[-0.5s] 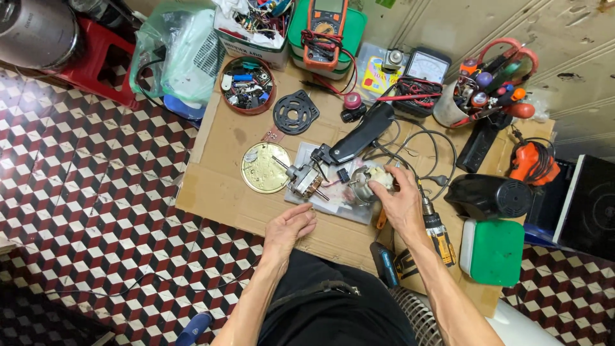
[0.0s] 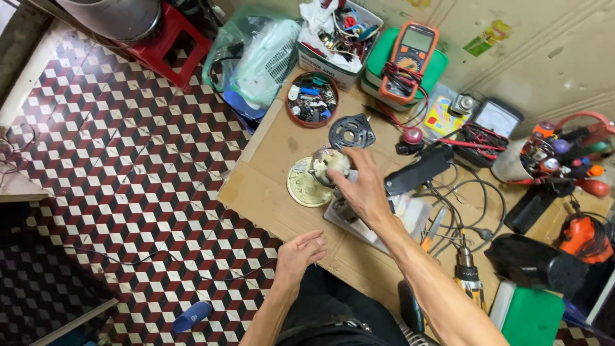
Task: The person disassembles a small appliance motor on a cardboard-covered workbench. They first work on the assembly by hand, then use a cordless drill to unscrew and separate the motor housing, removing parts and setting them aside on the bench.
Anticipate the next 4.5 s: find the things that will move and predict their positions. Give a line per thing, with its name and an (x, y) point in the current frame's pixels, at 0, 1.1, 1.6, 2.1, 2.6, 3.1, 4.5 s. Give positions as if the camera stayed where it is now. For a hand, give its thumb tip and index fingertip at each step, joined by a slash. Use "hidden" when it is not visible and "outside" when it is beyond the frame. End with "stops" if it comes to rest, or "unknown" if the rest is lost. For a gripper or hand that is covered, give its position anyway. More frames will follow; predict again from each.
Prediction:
metal motor end housing with cream plastic gearbox: (332, 166) (295, 136) stops
fan motor with shaft and black neck: (348, 209) (354, 201) (362, 200) stops
left hand: (319, 240)/(321, 233) (329, 204)/(336, 199) (342, 224)/(346, 219) (352, 235)/(353, 227) (347, 237)/(347, 230) (313, 237)/(315, 229) (368, 233)/(373, 229)
right hand: (332, 172)/(345, 151) (355, 207)/(361, 199) (400, 228)/(404, 225) (407, 225)/(408, 227) (390, 207)/(388, 197) (323, 191)/(322, 181) (383, 239)/(387, 232)

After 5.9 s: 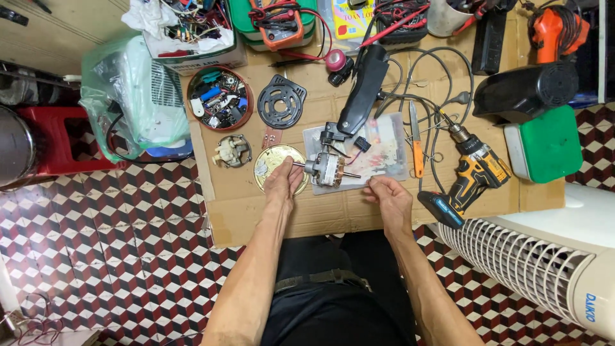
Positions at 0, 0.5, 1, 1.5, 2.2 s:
left hand: (289, 158)/(292, 162) (293, 163)/(297, 164) (288, 166)/(293, 170) (269, 216)/(273, 214) (270, 211)/(276, 208)
right hand: (374, 181)/(370, 179) (369, 183)/(366, 180) (360, 185)/(361, 178) (286, 197)/(288, 192) (299, 207)/(298, 195)

